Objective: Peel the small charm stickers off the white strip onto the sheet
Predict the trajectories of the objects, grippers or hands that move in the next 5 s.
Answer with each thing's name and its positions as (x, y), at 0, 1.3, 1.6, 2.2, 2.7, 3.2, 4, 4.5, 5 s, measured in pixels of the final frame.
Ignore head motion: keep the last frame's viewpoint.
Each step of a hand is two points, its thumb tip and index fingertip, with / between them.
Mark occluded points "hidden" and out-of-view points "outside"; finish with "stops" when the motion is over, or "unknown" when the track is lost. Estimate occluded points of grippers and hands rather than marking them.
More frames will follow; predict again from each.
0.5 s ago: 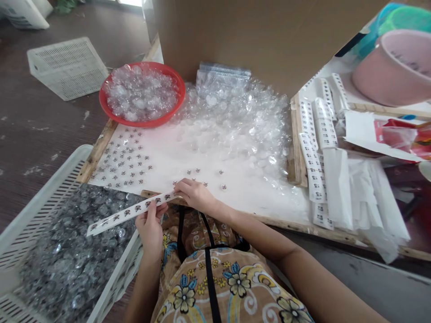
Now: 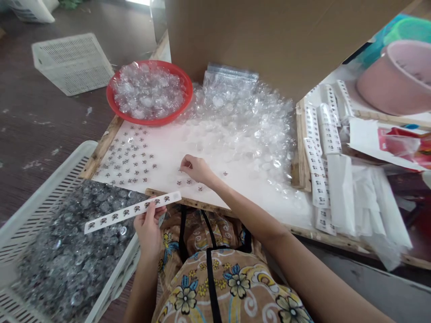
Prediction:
white sticker strip: (133, 211) (131, 210) (132, 210) (131, 209) (133, 206) (136, 205) (138, 202) (154, 193) (157, 194)
small dark charm sticker: (167, 198) (168, 188) (171, 177) (169, 180) stops
left hand: (155, 202)/(155, 199) (156, 201)/(158, 197) (155, 203)/(157, 198) (153, 202)/(155, 197) (154, 197)/(157, 195) (155, 200)/(157, 195) (164, 197)/(160, 188) (161, 194)/(164, 196) (161, 197)/(164, 200)
right hand: (182, 168)/(183, 168) (169, 187)/(169, 188) (174, 174)/(174, 174) (171, 177)/(167, 173) (167, 195)/(166, 198) (193, 157)/(193, 158) (168, 190)/(164, 180) (174, 190)/(174, 193) (219, 162)/(219, 164)

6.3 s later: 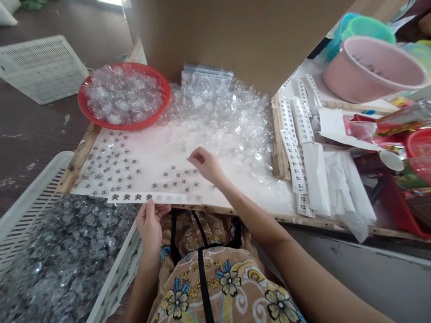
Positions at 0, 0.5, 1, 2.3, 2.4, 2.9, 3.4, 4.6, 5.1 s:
white sticker strip: (154, 198) (154, 202) (154, 201) (161, 201) (161, 200) (161, 198) (162, 200) (147, 197) (163, 199)
left hand: (153, 200)/(160, 204) (152, 203)/(159, 207) (152, 202)/(159, 206) (156, 202)/(164, 205) (159, 202)/(166, 204) (164, 200)/(166, 200) stops
right hand: (189, 161)/(190, 162) (198, 160)/(192, 155) (202, 156)/(200, 151) (162, 194)/(160, 186) (157, 197)/(155, 195) (157, 179)/(159, 181) (166, 157)/(165, 157) (146, 195)/(147, 198) (210, 161)/(204, 149)

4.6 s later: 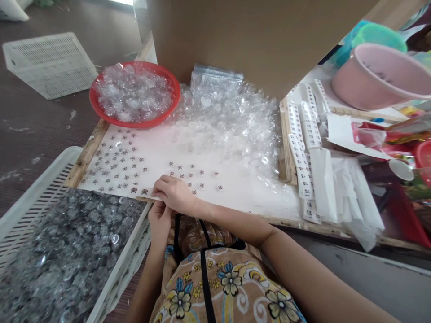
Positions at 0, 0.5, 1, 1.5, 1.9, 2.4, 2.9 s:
white sticker strip: (155, 195) (170, 197) stops
right hand: (154, 193)/(154, 195) (217, 162)/(212, 149) (217, 161)/(216, 148) (209, 163)/(207, 150) (214, 157)/(215, 156) (210, 156)/(212, 157) (211, 158)/(209, 156)

